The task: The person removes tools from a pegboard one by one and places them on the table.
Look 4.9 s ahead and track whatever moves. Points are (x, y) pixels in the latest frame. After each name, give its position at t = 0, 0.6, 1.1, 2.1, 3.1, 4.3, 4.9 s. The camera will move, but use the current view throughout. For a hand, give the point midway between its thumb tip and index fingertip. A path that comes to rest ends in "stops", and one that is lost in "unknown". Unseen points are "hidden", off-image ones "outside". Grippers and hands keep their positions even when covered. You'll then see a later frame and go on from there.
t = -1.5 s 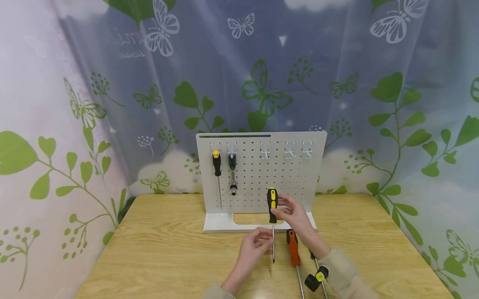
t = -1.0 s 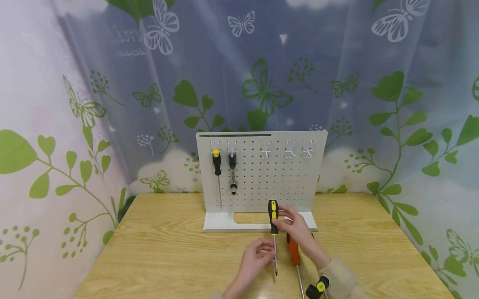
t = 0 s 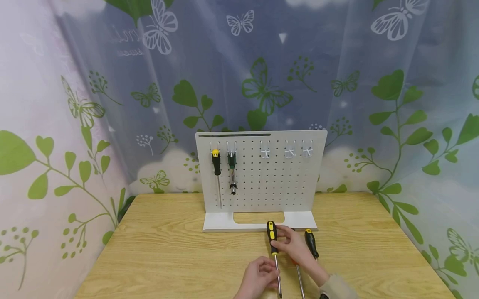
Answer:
left hand: (277, 263) (276, 268) (273, 268) (273, 271) (259, 246) (232, 193) (232, 180)
right hand: (272, 230) (272, 236) (271, 239) (270, 240) (270, 239) (260, 189) (248, 171)

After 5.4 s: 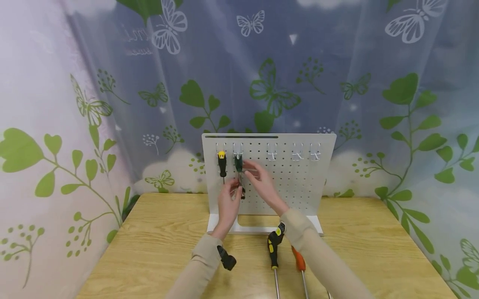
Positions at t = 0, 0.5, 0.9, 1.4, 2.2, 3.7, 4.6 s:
green-handled ratchet wrench: (240, 176) (241, 179) (241, 181) (239, 183) (241, 193) (250, 241) (248, 253)
left hand: (240, 181) (240, 184) (240, 188) (239, 190) (241, 203) (250, 249) (248, 260)
right hand: (245, 165) (240, 164) (239, 165) (239, 166) (241, 176) (251, 220) (250, 231)

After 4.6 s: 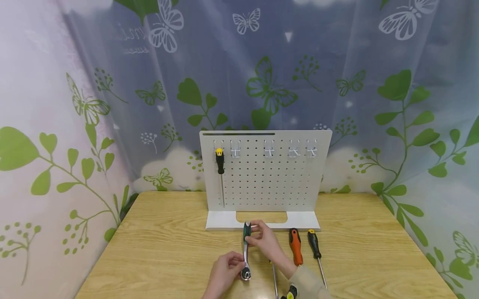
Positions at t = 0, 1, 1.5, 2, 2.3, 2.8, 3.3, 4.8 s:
green-handled ratchet wrench: (246, 249) (243, 258) stops
left hand: (246, 256) (243, 263) (243, 263) (242, 262) (240, 260) (236, 243) (230, 221) (224, 192)
right hand: (248, 227) (244, 234) (243, 236) (242, 235) (242, 234) (244, 221) (243, 206) (227, 163)

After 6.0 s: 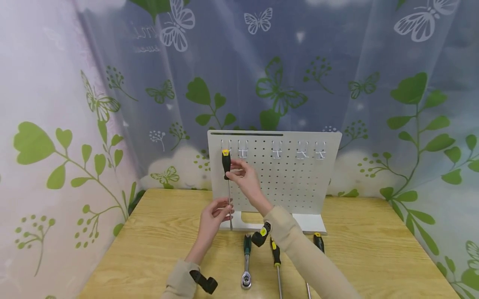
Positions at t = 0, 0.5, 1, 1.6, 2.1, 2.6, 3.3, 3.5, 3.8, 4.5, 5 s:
slim black screwdriver with yellow cap: (228, 182) (226, 183) (226, 190) (226, 204) (225, 217) (222, 231) (219, 250) (219, 253) (218, 257) stops
left hand: (232, 200) (230, 203) (230, 210) (229, 223) (227, 235) (224, 248) (221, 268) (221, 272) (219, 275) (216, 273) (215, 272)
right hand: (229, 166) (228, 166) (227, 172) (227, 183) (227, 194) (226, 205) (223, 224) (222, 228) (223, 231) stops

